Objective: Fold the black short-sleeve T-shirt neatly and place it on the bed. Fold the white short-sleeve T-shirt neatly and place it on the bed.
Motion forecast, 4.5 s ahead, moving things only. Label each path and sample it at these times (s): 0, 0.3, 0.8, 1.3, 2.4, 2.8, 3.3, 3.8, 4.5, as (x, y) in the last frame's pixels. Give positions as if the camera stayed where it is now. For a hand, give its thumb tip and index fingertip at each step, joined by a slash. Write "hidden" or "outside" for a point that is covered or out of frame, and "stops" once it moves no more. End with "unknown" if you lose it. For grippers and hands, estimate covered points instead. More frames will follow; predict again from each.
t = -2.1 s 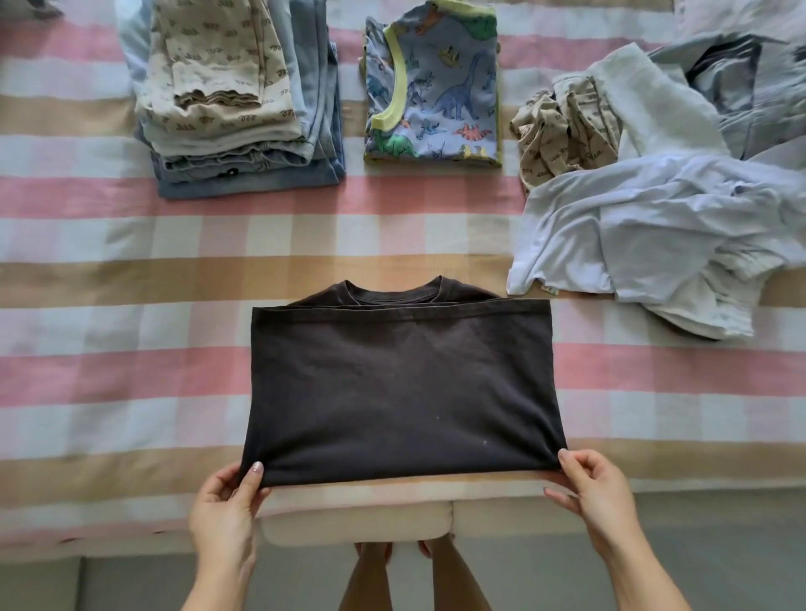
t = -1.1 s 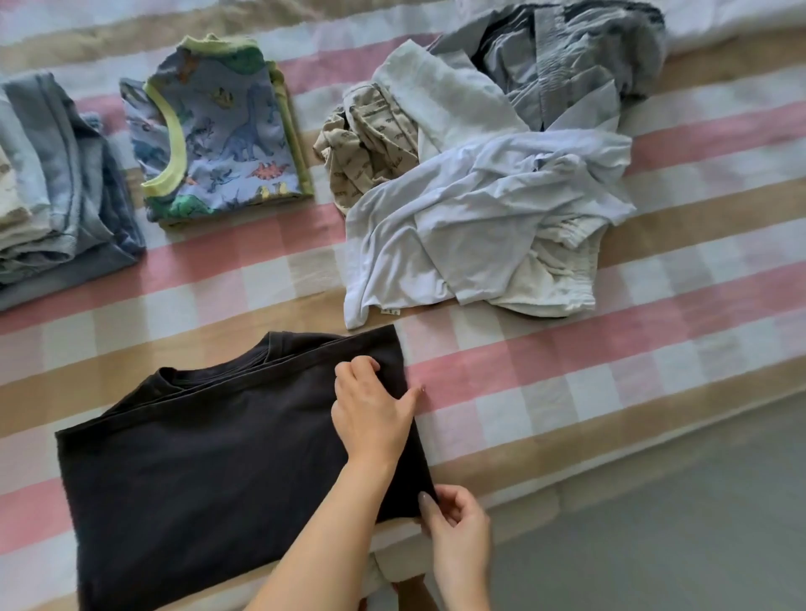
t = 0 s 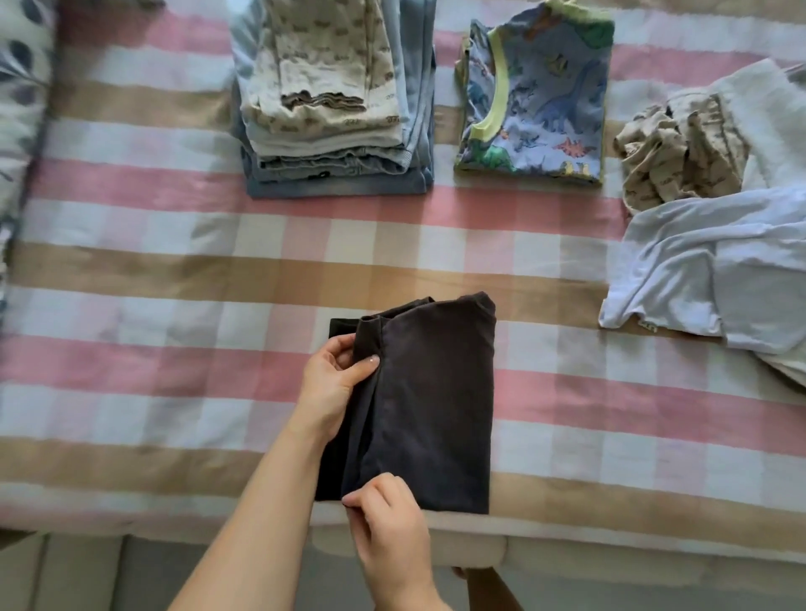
black T-shirt: (416, 406) (410, 404) (420, 401) (529, 306) (548, 81) stops
white T-shirt with logo: (718, 267) (718, 267) (718, 267) (718, 267) (718, 267) (718, 267) (718, 267) outside (531, 388)
left hand: (377, 360)/(368, 338) (347, 358)/(336, 338) (395, 396)/(372, 394) (469, 291)/(472, 259) (479, 131)/(468, 135) (578, 182)/(587, 183) (788, 270)/(801, 235) outside (492, 437)/(514, 453)
right hand: (354, 509)/(350, 505) (365, 485)/(354, 469) (459, 395)/(466, 389) (575, 301)/(574, 281) (589, 161)/(583, 173) (691, 197)/(691, 196) outside outside (580, 426)/(573, 433)

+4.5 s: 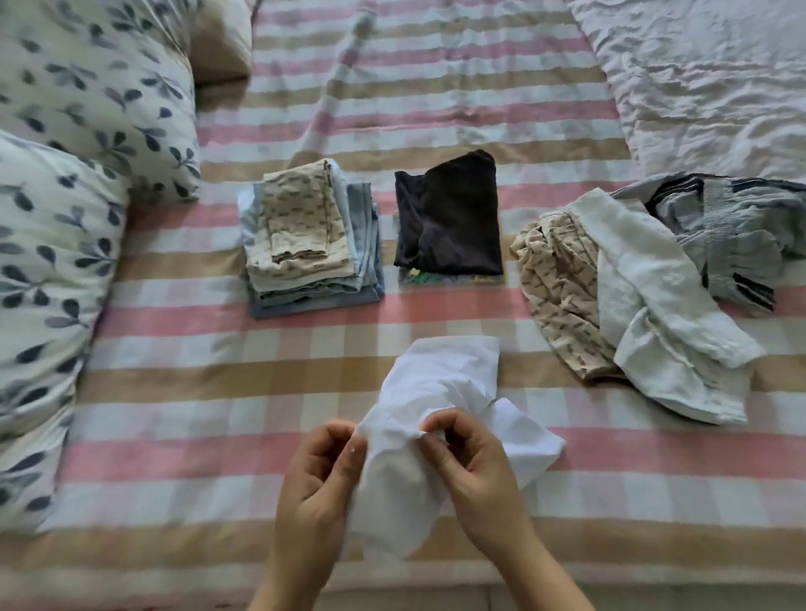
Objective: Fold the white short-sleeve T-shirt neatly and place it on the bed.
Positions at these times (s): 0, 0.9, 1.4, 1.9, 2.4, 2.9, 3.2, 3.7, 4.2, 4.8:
white T-shirt with logo: (428, 428) (453, 436) (494, 454) (485, 451) (487, 459) (459, 444) (418, 464) (425, 470) (428, 470) (414, 461)
left hand: (361, 442)/(375, 450) (399, 444)/(422, 439) (479, 431)/(497, 421) (504, 411)/(515, 402) (531, 442)/(524, 437) (432, 396)/(420, 418) (393, 422)/(393, 435) (352, 428)/(347, 420) (408, 417)/(408, 411) (321, 370)/(301, 389)
right hand: (416, 436)/(416, 441) (425, 444)/(427, 435) (595, 470)/(597, 464) (593, 472)/(586, 492) (605, 486)/(603, 480) (541, 380)/(537, 378) (480, 394)/(471, 395) (516, 424)/(507, 425) (506, 405)/(506, 418) (523, 376)/(518, 394)

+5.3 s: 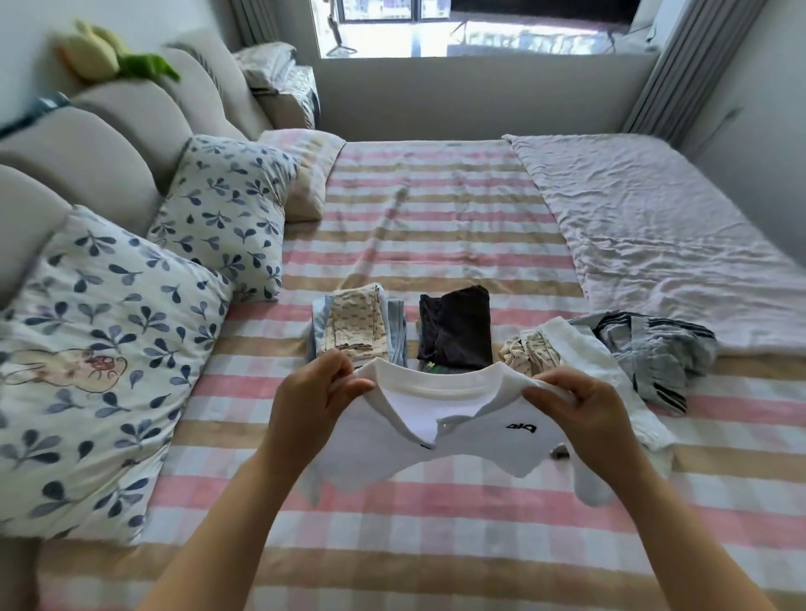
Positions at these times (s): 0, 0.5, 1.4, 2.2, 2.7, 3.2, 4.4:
white T-shirt with logo: (441, 435) (446, 484) (435, 494) (438, 487) (441, 488) (454, 487) (461, 486)
left hand: (372, 372)/(344, 381) (374, 402)/(344, 423) (400, 394)/(391, 397) (433, 424)/(431, 418) (435, 433)/(434, 414) (497, 414)/(504, 417) (457, 417)/(457, 403)
right hand: (519, 392)/(524, 396) (526, 427)/(519, 436) (468, 398)/(471, 400) (444, 421)/(448, 418) (443, 422)/(449, 405) (544, 455)/(556, 465) (509, 424)/(507, 415)

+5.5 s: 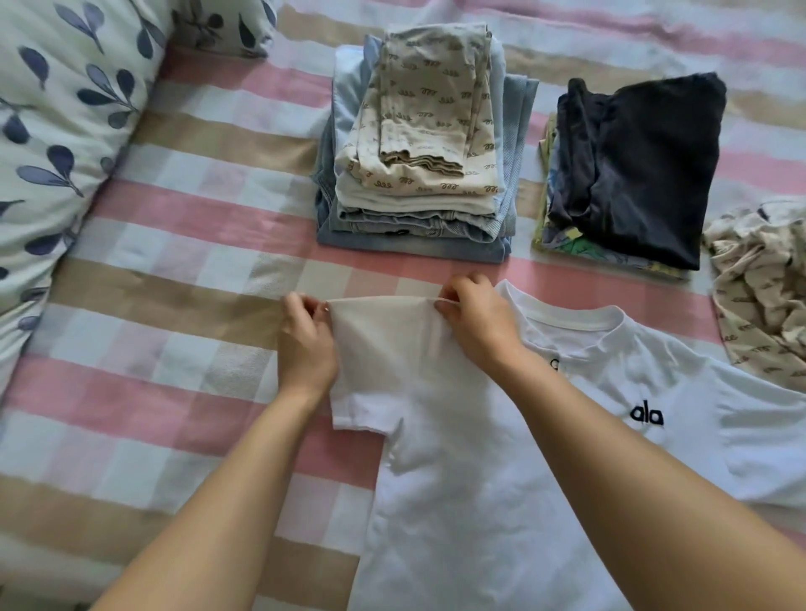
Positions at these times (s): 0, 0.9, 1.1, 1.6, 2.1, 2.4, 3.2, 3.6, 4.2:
white T-shirt with logo: (529, 485) (588, 501) (569, 496) (549, 496) (562, 477) (592, 479) (687, 511) (589, 485) (562, 487)
left hand: (321, 299)/(317, 303) (465, 361)/(452, 289) (504, 366)/(483, 329) (510, 366)/(495, 314) (735, 429)/(741, 401) (785, 411)/(791, 385) outside (627, 358)/(655, 362) (674, 405)/(695, 357)
right hand: (439, 298)/(445, 299) (492, 352)/(481, 340) (549, 370)/(539, 355) (564, 388)/(562, 367) (795, 467)/outside (772, 462)/(776, 481) outside (630, 469)/(639, 465) (660, 471)/(662, 436)

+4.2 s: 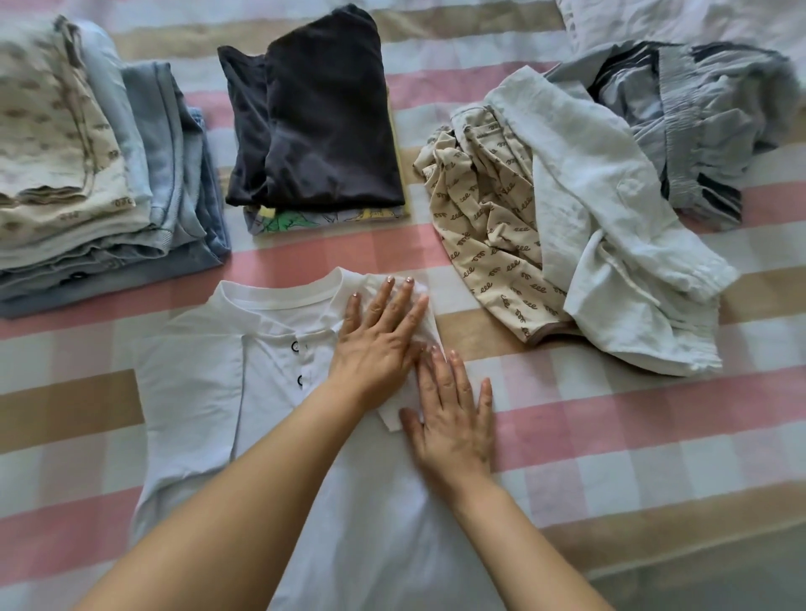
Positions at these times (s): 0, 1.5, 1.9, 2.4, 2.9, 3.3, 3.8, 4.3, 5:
white T-shirt with logo: (327, 460) (303, 458) (306, 459) (282, 468) (300, 382) (297, 381) (299, 385) (298, 427) (305, 463)
left hand: (422, 335)/(422, 285) outside outside (103, 558)/(89, 553) (121, 333)/(108, 323) (136, 386)/(116, 375) (148, 487)/(135, 494) (125, 538)/(101, 544) (232, 512)/(234, 489)
right hand: (409, 405)/(425, 366) (523, 570)/(499, 558) (500, 566)/(486, 511) (500, 461)/(486, 465) (440, 262)/(436, 280) (454, 327)/(467, 314) (476, 419)/(484, 425) (471, 453)/(476, 457) (492, 482)/(502, 461)

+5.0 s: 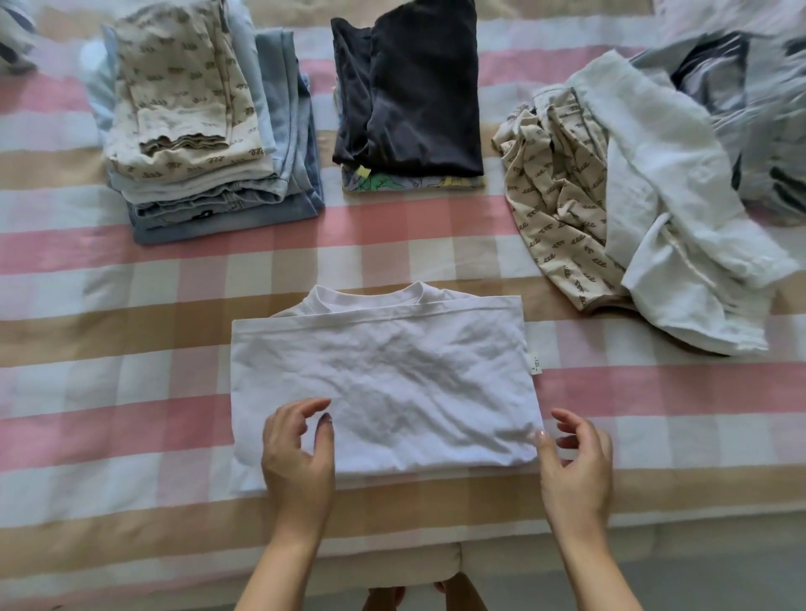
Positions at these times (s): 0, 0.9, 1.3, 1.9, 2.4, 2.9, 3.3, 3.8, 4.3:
white T-shirt with logo: (384, 388) (380, 389) (371, 388) (299, 396) (290, 393) (298, 394) (298, 396) (304, 394) (315, 381)
left hand: (325, 419)/(329, 400) (488, 321)/(479, 307) (419, 308)/(425, 296) (237, 354)/(227, 342) (269, 396)/(245, 355) (345, 360)/(357, 327) (342, 329)/(339, 288) (258, 409)/(225, 404) (266, 372)/(271, 376)
right hand: (539, 426)/(550, 410) (516, 449)/(527, 461) (420, 482)/(419, 487) (248, 488)/(236, 491) (320, 384)/(333, 337) (343, 409)/(365, 355) (334, 407)/(361, 364) (352, 401)/(357, 400) (368, 366)/(367, 378)

